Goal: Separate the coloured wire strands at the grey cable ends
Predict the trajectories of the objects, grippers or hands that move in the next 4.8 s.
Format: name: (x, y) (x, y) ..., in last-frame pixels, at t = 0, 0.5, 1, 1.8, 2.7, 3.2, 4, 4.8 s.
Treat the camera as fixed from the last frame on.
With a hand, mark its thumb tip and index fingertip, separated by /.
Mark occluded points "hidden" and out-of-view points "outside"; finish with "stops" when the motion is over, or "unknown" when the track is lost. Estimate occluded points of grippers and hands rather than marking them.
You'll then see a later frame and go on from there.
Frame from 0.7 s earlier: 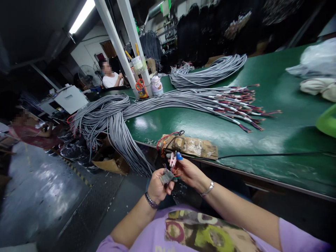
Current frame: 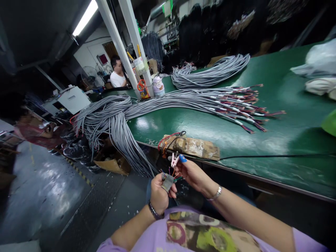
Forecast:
grey cable with coloured wire strands: (165, 174) (166, 173) (166, 179) (169, 183) (168, 180) (164, 177) (164, 176) (165, 171)
left hand: (170, 176)/(172, 182) (171, 172)/(172, 178) (176, 182)/(175, 189) (179, 186)/(177, 194) (178, 183)/(178, 189) (170, 178)/(171, 184) (168, 177)/(169, 182) (171, 171)/(171, 178)
right hand: (179, 156)/(173, 162) (177, 154)/(172, 159) (173, 178)/(178, 180) (177, 182)/(180, 183) (173, 177)/(177, 180) (175, 174)/(177, 178) (172, 175)/(176, 179) (178, 153)/(171, 160)

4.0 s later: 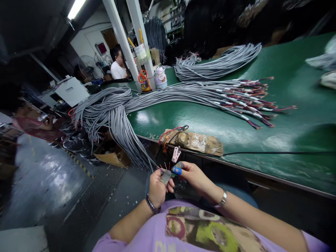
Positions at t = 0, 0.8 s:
right hand: (173, 170)/(177, 173) (181, 147)/(172, 155)

